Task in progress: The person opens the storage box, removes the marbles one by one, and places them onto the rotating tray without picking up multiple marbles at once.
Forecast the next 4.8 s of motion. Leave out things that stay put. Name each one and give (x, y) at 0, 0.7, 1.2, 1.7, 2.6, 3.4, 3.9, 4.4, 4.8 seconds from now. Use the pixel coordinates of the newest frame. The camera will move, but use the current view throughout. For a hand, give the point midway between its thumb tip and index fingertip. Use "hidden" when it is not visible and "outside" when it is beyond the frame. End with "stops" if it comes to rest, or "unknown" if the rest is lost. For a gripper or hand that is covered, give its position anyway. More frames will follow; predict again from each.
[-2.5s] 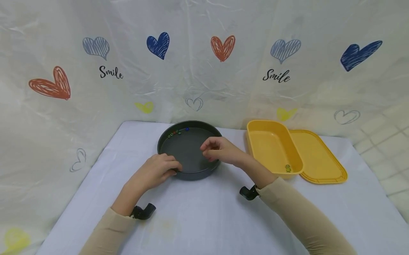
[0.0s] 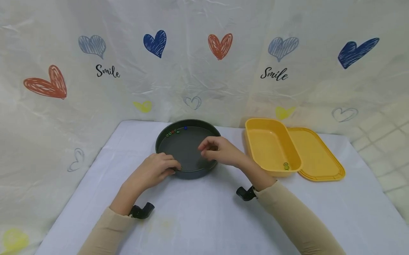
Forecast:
right hand: (207, 153) (248, 147) (268, 149) (277, 155) (281, 163) (281, 167) (278, 167) (277, 160) (271, 151)

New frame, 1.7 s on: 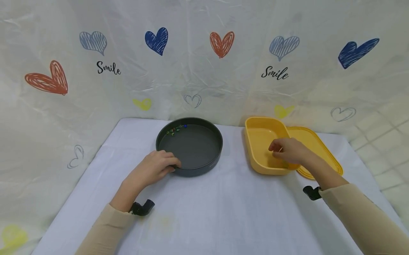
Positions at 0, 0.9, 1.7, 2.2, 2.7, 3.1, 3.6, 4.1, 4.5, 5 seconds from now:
small greenish glass marble: hidden hidden hidden hidden hidden hidden hidden hidden (244, 144) (230, 143)
right hand: (277, 153) (280, 162) (281, 166) (278, 165) (277, 159) (271, 149) (267, 145) (259, 139) (249, 139) (236, 140)

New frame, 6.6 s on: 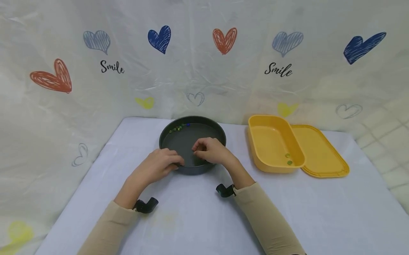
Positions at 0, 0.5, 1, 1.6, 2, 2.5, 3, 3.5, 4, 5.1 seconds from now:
small greenish glass marble: (194, 152) hidden hidden (172, 131) (172, 131) hidden hidden hidden hidden hidden
yellow glass marble: (288, 156) (288, 156) (288, 156) hidden hidden hidden hidden hidden hidden (257, 139)
right hand: (200, 153) (199, 158) (199, 155) (253, 139) (278, 146) (280, 154) (284, 160) (281, 162) (280, 160) (265, 135)

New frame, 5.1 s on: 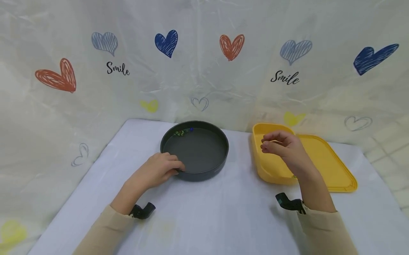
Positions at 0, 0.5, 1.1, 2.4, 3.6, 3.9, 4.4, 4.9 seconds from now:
yellow glass marble: (262, 147) (235, 124) (214, 140) hidden hidden hidden hidden hidden
right hand: (270, 142) (244, 121) (220, 138) (205, 163) (267, 146) (280, 155) (282, 168) (283, 169)

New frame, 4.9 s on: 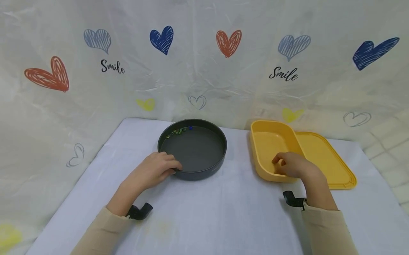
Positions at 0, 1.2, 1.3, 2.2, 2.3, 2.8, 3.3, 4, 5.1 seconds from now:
green glass marble: hidden hidden hidden hidden hidden hidden (254, 153) (231, 136) hidden
right hand: (282, 167) (280, 172) (279, 172) (271, 156) (270, 154) (265, 152) (259, 151) (235, 131) (204, 153)

